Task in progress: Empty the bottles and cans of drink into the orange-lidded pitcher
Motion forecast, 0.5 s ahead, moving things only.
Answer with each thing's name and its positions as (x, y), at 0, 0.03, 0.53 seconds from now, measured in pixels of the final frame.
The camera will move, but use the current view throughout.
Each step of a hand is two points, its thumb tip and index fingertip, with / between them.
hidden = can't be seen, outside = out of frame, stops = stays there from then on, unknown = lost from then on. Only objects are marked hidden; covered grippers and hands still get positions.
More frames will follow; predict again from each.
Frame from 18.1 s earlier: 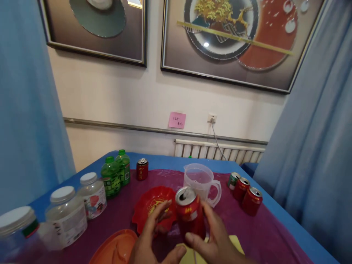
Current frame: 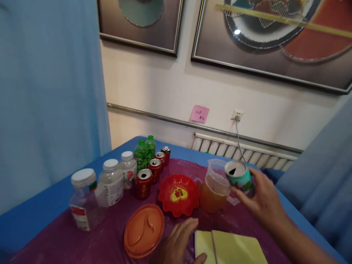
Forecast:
teal green drink can: (240, 179) (234, 186) (146, 228)
left hand: (197, 256)/(195, 220) (197, 256)/(195, 220) (153, 230)/(145, 209)
right hand: (232, 189)/(239, 170) (228, 196)/(235, 176) outside/(167, 222)

